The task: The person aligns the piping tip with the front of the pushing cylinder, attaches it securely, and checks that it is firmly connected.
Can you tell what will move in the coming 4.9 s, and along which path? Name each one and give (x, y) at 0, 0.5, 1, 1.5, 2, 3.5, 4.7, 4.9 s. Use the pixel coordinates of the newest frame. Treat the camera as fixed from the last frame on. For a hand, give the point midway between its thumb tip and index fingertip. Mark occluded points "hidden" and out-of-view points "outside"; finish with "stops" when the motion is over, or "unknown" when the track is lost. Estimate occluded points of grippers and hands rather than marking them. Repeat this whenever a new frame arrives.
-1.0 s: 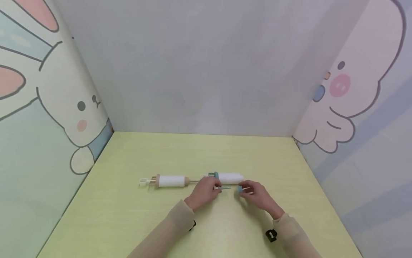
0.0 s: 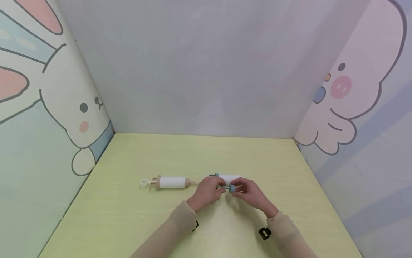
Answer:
long teal piping tip: (227, 188) (232, 187) (233, 189) (234, 188) (234, 189) (238, 190) (244, 190) (246, 190)
left hand: (227, 191) (229, 191) (227, 192) (226, 194) (227, 195) (228, 192) (227, 183) (227, 183)
right hand: (232, 192) (228, 190) (227, 191) (227, 192) (227, 192) (232, 193) (239, 193) (240, 192)

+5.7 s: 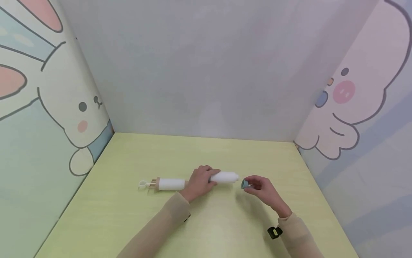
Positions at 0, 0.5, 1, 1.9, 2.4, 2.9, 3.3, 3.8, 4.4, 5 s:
long teal piping tip: (251, 186) (247, 183) (246, 184) (245, 186) (246, 185) (246, 184) (246, 185) (246, 186) (243, 183) (242, 183)
teal coupler cap: (245, 184) (241, 182) (239, 184) (238, 184) (239, 184) (238, 183) (239, 184) (239, 184) (236, 183) (235, 181)
right hand: (246, 187) (241, 185) (239, 186) (238, 188) (238, 185) (238, 184) (239, 188) (238, 188) (237, 182) (236, 184)

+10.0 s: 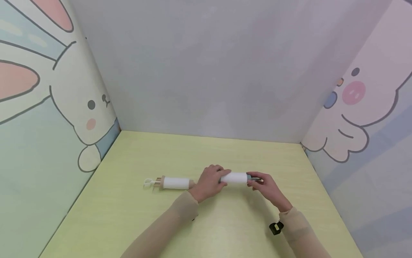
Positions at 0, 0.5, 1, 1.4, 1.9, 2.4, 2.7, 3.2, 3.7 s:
long teal piping tip: (256, 179) (259, 180) (260, 184) (259, 186) stops
teal coupler cap: (249, 178) (252, 179) (253, 182) (251, 186) stops
white piping cylinder with teal end: (234, 178) (237, 178) (239, 182) (238, 185) stops
left hand: (230, 180) (233, 180) (233, 183) (233, 187) stops
right hand: (249, 180) (252, 179) (253, 183) (252, 186) (251, 189) (251, 187) stops

